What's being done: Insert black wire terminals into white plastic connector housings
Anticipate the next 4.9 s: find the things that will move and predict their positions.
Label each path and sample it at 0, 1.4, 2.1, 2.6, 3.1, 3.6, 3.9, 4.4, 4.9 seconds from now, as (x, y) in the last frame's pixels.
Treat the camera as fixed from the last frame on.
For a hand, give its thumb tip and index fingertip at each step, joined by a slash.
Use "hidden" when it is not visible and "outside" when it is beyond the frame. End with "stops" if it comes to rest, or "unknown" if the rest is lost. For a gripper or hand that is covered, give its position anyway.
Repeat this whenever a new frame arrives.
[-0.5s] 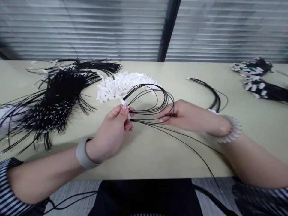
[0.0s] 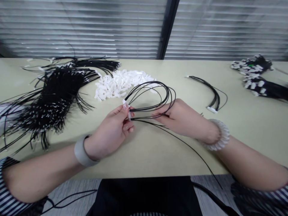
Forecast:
black wire harness with white connectors: (151, 109) (153, 123) (153, 123) (149, 113) (150, 113) (153, 108) (153, 111) (153, 123) (151, 123)
left hand: (129, 106)/(132, 110) (139, 114)/(142, 123) (139, 113)/(141, 122) (133, 108)/(136, 117) (133, 109)/(136, 118) (131, 108)/(134, 116) (133, 109)/(136, 116) (140, 115)/(141, 125) (139, 116)/(141, 125)
right hand: (156, 116)/(151, 120) (157, 114)/(156, 120) (155, 110)/(153, 114) (153, 126)/(161, 124) (162, 119)/(167, 121) (236, 53)/(228, 41) (179, 93)/(174, 79) (155, 112)/(156, 119) (152, 113)/(157, 122)

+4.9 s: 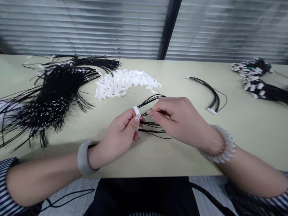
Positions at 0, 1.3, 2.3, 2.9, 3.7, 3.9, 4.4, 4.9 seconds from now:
black wire harness with white connectors: (151, 123) (147, 126) (147, 105) (145, 102) (151, 124) (150, 125) (151, 115) (138, 98)
left hand: (139, 115)/(140, 125) (140, 116)/(139, 126) (127, 105)/(130, 110) (126, 105)/(127, 110) (141, 115)/(140, 125) (140, 115)/(140, 127) (133, 107)/(136, 116) (122, 100)/(123, 107)
right hand: (152, 113)/(157, 122) (147, 116)/(149, 123) (172, 112)/(171, 113) (209, 69)/(201, 58) (154, 115)/(154, 119) (154, 116)/(153, 120) (159, 107)/(160, 103) (161, 112)/(167, 105)

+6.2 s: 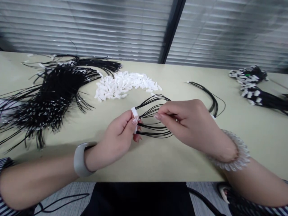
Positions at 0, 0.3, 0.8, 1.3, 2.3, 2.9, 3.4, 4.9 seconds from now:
black wire harness with white connectors: (152, 122) (152, 125) (152, 128) (151, 131) (207, 100) (213, 96) stops
black wire bundle with white connector: hidden hidden hidden hidden hidden (89, 69) hidden (184, 136)
left hand: (138, 118)/(141, 125) (140, 120)/(141, 128) (140, 121)/(142, 128) (141, 122)/(141, 131) (136, 131)/(149, 125) (100, 59)/(97, 61) unknown
right hand: (162, 115)/(161, 122) (157, 117)/(162, 125) (151, 120)/(156, 129) (152, 121)/(161, 130) (192, 84)/(185, 79) (194, 91)/(203, 80) (163, 97)/(167, 71) (154, 93)/(158, 95)

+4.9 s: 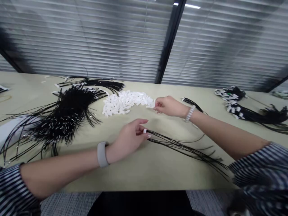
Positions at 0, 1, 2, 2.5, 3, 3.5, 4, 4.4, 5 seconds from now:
black wire bundle with white connector: (180, 146) (164, 146) (176, 153) (170, 149) (170, 138) (171, 138) (171, 140) (165, 144) (165, 144)
white plastic connector housing: (154, 106) (146, 130) (145, 134) (146, 130) (141, 125) (142, 125) (143, 126) (145, 128) (145, 129)
left hand: (150, 135)/(150, 123) (150, 133)/(148, 137) (145, 138)/(143, 143) (149, 134)/(146, 141) (145, 127)/(143, 136) (144, 128)/(142, 138) (146, 130)/(143, 138) (147, 130)/(145, 139) (148, 132)/(144, 140)
right hand: (153, 109)/(156, 110) (146, 131)/(142, 131) (157, 143)/(158, 151) (159, 130)/(159, 134) (180, 114)/(180, 119) (177, 105)/(175, 107) (178, 107)/(173, 98) (162, 127)/(160, 132) (161, 130)/(160, 134)

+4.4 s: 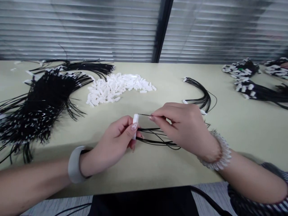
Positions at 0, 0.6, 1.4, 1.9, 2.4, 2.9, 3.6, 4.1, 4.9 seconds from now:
black wire bundle with white connector: (162, 137) (161, 137) (161, 138) (161, 138) (169, 144) (166, 144) (164, 138) (165, 140) (166, 127)
right hand: (157, 117)/(155, 123) (156, 120)/(155, 126) (157, 119)/(157, 121) (158, 120)/(158, 121) (157, 114)/(155, 116) (153, 118)/(152, 121) (158, 126)/(164, 130) (152, 128)/(162, 136) unknown

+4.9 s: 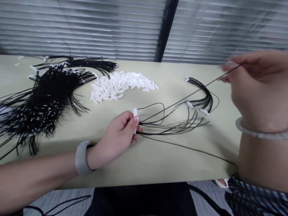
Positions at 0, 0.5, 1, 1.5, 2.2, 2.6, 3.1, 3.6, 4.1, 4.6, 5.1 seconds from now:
black wire bundle with white connector: (169, 125) (165, 132) (161, 134) (160, 137) (171, 127) (164, 122) (165, 126) (164, 122) (165, 122) (163, 133) (162, 137)
white plastic connector housing: (135, 113) (139, 117) (143, 122) (144, 125) (134, 112) (128, 109) (129, 109) (129, 109) (130, 109) (140, 118) (143, 122)
left hand: (140, 116)/(137, 127) (143, 121)/(139, 130) (144, 128)/(138, 137) (145, 131)/(141, 139) (139, 116)/(138, 125) (134, 112)/(134, 122) (135, 114)/(135, 123) (135, 113)/(135, 123) (135, 113)/(135, 123) (144, 122)/(142, 132) (147, 127)/(144, 137)

